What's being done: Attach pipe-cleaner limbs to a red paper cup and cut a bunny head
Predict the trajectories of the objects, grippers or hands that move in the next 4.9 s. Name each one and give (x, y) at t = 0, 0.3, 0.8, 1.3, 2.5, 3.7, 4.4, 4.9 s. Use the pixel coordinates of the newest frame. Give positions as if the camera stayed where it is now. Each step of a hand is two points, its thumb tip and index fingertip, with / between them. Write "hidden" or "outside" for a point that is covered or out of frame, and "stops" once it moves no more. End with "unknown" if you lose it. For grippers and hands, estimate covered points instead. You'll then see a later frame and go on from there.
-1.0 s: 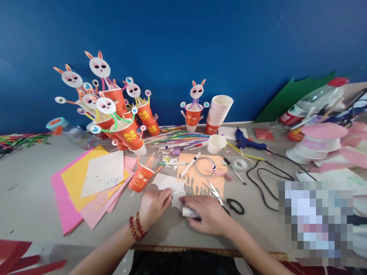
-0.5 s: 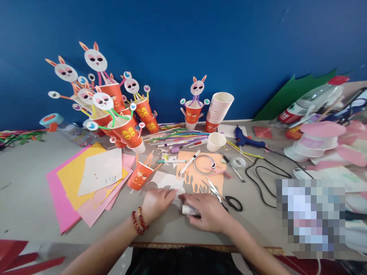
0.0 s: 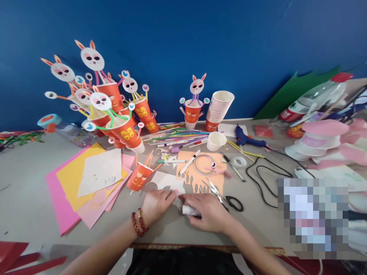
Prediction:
white glue stick: (190, 210) (190, 210) (190, 210) (191, 210) (197, 200) (186, 194) (187, 194) (182, 204)
small paper cutout: hidden hidden hidden (176, 191) hidden (171, 197) (172, 197) (168, 203)
left hand: (172, 195)/(176, 191) (172, 195)/(177, 191) (172, 194)/(176, 191) (170, 199)/(177, 190) (160, 177)/(178, 178) (170, 196)/(168, 203) (166, 204)/(174, 201) (165, 200)/(172, 198)
right hand: (192, 217)/(183, 206) (192, 217)/(183, 207) (192, 216)/(183, 207) (191, 216)/(183, 207) (189, 202)/(191, 198) (174, 195)/(179, 192) (176, 195)/(181, 190) (176, 208)/(176, 206)

